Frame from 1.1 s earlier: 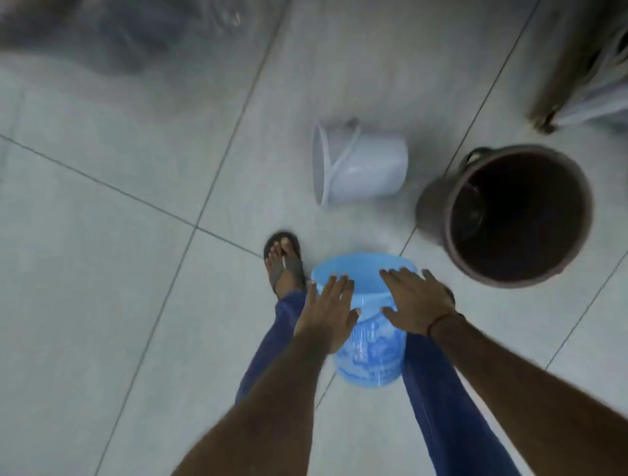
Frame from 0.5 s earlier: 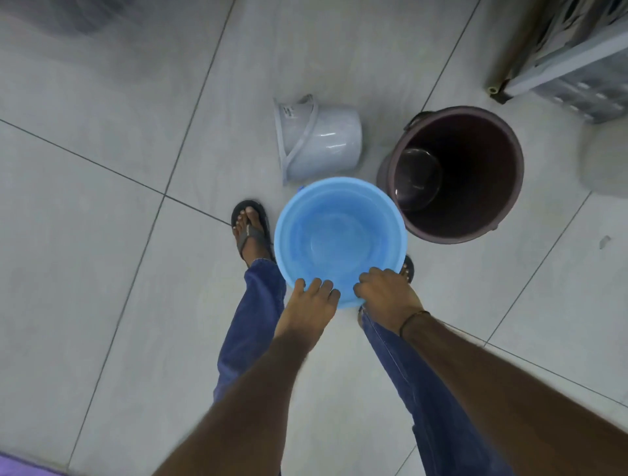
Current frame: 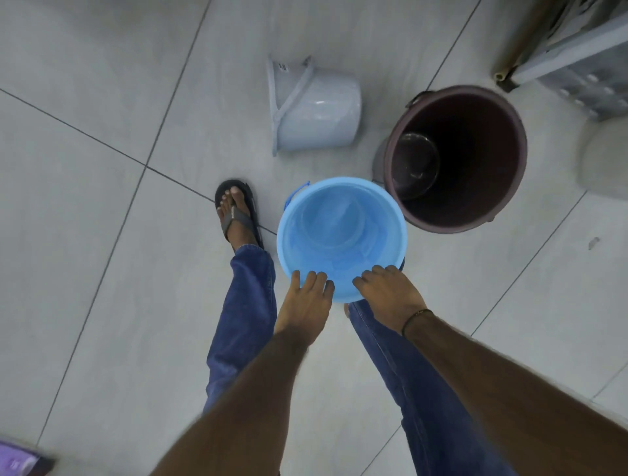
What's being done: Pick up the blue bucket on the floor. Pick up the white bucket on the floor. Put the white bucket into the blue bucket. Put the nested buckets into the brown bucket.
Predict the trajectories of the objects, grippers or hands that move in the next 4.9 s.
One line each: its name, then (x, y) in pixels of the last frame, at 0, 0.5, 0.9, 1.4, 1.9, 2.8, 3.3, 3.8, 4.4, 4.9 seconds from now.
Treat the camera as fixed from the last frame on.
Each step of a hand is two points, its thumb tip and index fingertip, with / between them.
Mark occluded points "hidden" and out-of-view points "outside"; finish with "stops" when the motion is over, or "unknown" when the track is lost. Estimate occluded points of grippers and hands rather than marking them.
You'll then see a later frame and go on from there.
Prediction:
blue plastic bucket: (341, 238) (355, 269) (355, 269) (355, 269) (355, 269) (355, 269) (341, 247) (326, 252) (450, 220) (409, 196)
small white bucket: (314, 108) (306, 109) (277, 98) (282, 118) (278, 120) (358, 228) (341, 249) (328, 253) (511, 228) (442, 184)
left hand: (320, 301)/(323, 279) (272, 140)/(254, 134) (266, 122)/(273, 113) (254, 164)/(262, 144) (251, 173)/(259, 160) (314, 321)/(327, 300) (311, 268)/(310, 252) (309, 220)/(306, 204) (605, 135)/(575, 101) (438, 142)/(424, 113)
right hand: (378, 292)/(364, 283) (270, 105)/(253, 86) (286, 61)/(283, 77) (306, 148)/(293, 145) (300, 160)/(302, 152) (398, 313)/(406, 306) (378, 297)/(394, 284) (382, 269)/(395, 265) outside (534, 166)/(554, 143)

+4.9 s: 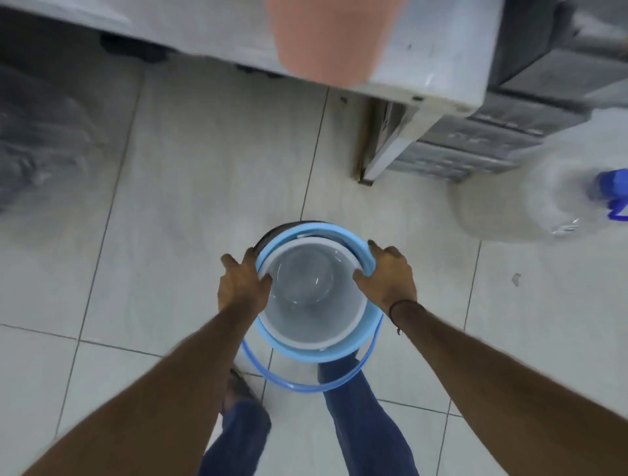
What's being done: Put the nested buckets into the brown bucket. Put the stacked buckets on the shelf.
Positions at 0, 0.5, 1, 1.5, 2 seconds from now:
blue plastic bucket: (317, 292) (321, 295) (169, 229) hidden outside
small white bucket: (311, 292) (305, 289) outside hidden hidden
dark brown bucket: (280, 231) (276, 229) outside hidden hidden
left hand: (269, 275)/(252, 254) (270, 269)/(255, 249) outside unknown
right hand: (355, 271)/(371, 243) (341, 273)/(360, 265) outside/(124, 128) unknown

